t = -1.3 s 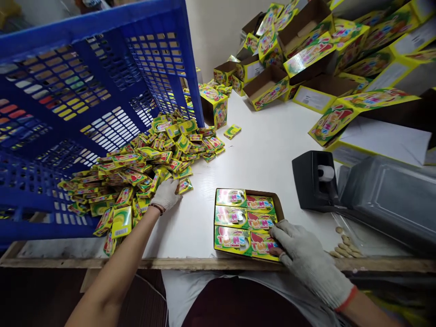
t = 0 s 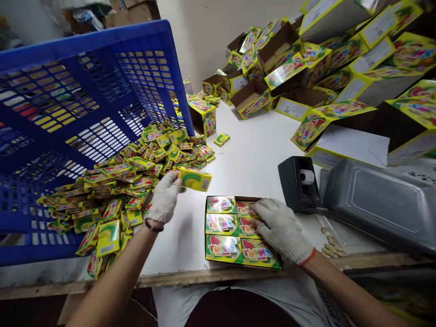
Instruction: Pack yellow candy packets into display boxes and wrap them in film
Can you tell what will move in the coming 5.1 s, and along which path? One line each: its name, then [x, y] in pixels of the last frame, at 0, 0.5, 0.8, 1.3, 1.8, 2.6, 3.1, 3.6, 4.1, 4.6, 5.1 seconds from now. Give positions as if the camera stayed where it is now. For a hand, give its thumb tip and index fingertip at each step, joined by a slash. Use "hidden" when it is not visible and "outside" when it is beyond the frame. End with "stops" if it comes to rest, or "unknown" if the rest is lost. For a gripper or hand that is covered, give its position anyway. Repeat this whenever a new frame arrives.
yellow candy packet: [195, 180] [246, 204] [248, 205] [248, 205] hidden hidden hidden hidden hidden hidden hidden
yellow candy packet: [155, 205] [155, 205] [155, 205] [164, 204] [239, 214] [252, 246] [259, 254] stops
yellow candy packet: hidden [172, 182] [172, 182] [172, 182] [172, 182] [182, 181] [248, 206] stops
yellow candy packet: hidden hidden hidden hidden hidden hidden hidden hidden [216, 197] [221, 211] [221, 211]
left hand: [183, 177]/[184, 174] [229, 192]/[229, 191] [189, 191]/[189, 186] [165, 208]/[160, 201] [231, 226]/[234, 199] [186, 186]/[179, 180] [237, 213]/[242, 211] [159, 184]/[160, 183] [206, 192]/[203, 183] [215, 203]/[215, 192] [247, 231]/[237, 202]
right hand: [253, 216]/[249, 210] [267, 207]/[251, 193] [261, 203]/[259, 192] [257, 218]/[248, 204] [251, 209]/[245, 192] [254, 235]/[250, 237] [253, 203]/[243, 196] [248, 220]/[240, 213] [247, 208]/[247, 187] [253, 200]/[246, 195] [248, 204]/[241, 195]

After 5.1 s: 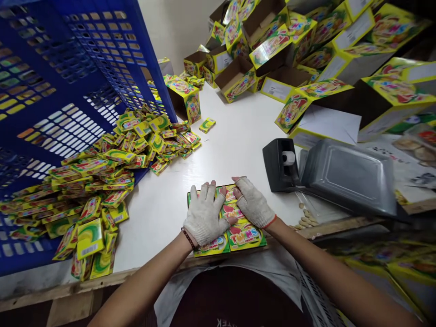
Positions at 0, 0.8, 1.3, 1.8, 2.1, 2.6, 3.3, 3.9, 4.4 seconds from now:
clear plastic cover: [353, 174] [353, 174] [353, 174] [353, 169] [338, 154] [229, 235] [225, 222] stops
left hand: [233, 215]/[223, 189] [229, 218]/[224, 193] [230, 218]/[224, 193] [229, 217]/[225, 193] [228, 214]/[224, 191] [204, 196]/[205, 187] [190, 196]/[194, 195] [247, 213]/[251, 194] [253, 212]/[251, 192]
right hand: [233, 189]/[227, 181] [317, 171]/[322, 173] [318, 169]/[323, 172] [320, 169]/[321, 172] [343, 157]/[347, 163] [240, 189]/[252, 193] [237, 188]/[234, 188] [263, 238]/[258, 217] [263, 241]/[263, 230]

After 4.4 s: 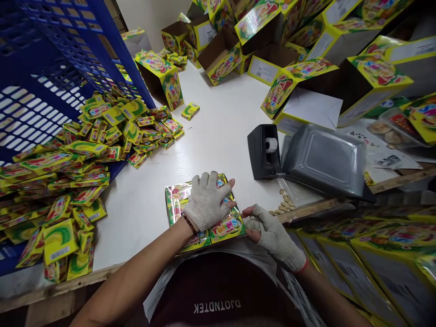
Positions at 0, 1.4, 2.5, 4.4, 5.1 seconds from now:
yellow-green display box: [204, 213] [204, 213] [204, 213] [212, 180] [212, 179]
yellow candy packet: [179, 193] [179, 193] [179, 193] [189, 170] [188, 170]
clear plastic cover: [204, 212] [206, 211] [206, 211] [212, 179] [212, 179]
strip of clear tape: hidden [283, 183] [237, 197] hidden hidden
left hand: [234, 202]/[232, 181] [244, 218]/[232, 181] [245, 216]/[232, 181] [199, 216]/[204, 217] [200, 221]/[214, 208]
right hand: [242, 230]/[243, 218] [282, 184]/[278, 190] [239, 202]/[250, 201] unknown

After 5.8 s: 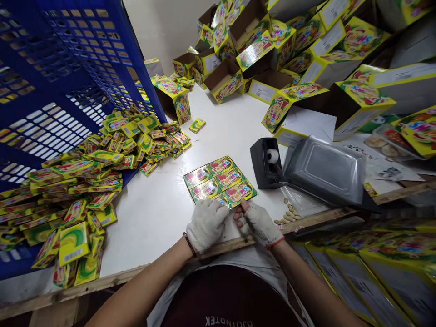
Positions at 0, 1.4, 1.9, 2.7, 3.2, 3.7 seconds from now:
left hand: [223, 211]/[223, 214] [202, 207]/[198, 214] [205, 205]/[198, 210] [195, 202]/[196, 208] [195, 209]/[197, 215] [197, 208]/[197, 215]
right hand: [237, 199]/[237, 210] [216, 211]/[203, 203] [215, 211]/[201, 203] [212, 210]/[202, 203] [209, 211]/[201, 202] [207, 213]/[199, 206]

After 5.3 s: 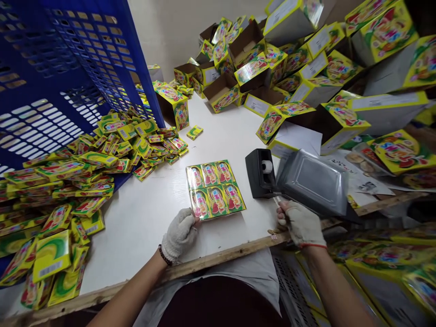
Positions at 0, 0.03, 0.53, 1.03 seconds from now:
strip of clear tape: [277, 200] [277, 199] [277, 201] [212, 220]
left hand: [194, 220]/[201, 221] [195, 219]/[201, 221] [198, 223]/[202, 227] [208, 220]/[209, 222]
right hand: [280, 199]/[280, 208] [277, 199]/[279, 209] [271, 205]/[273, 215] [211, 219]/[215, 230]

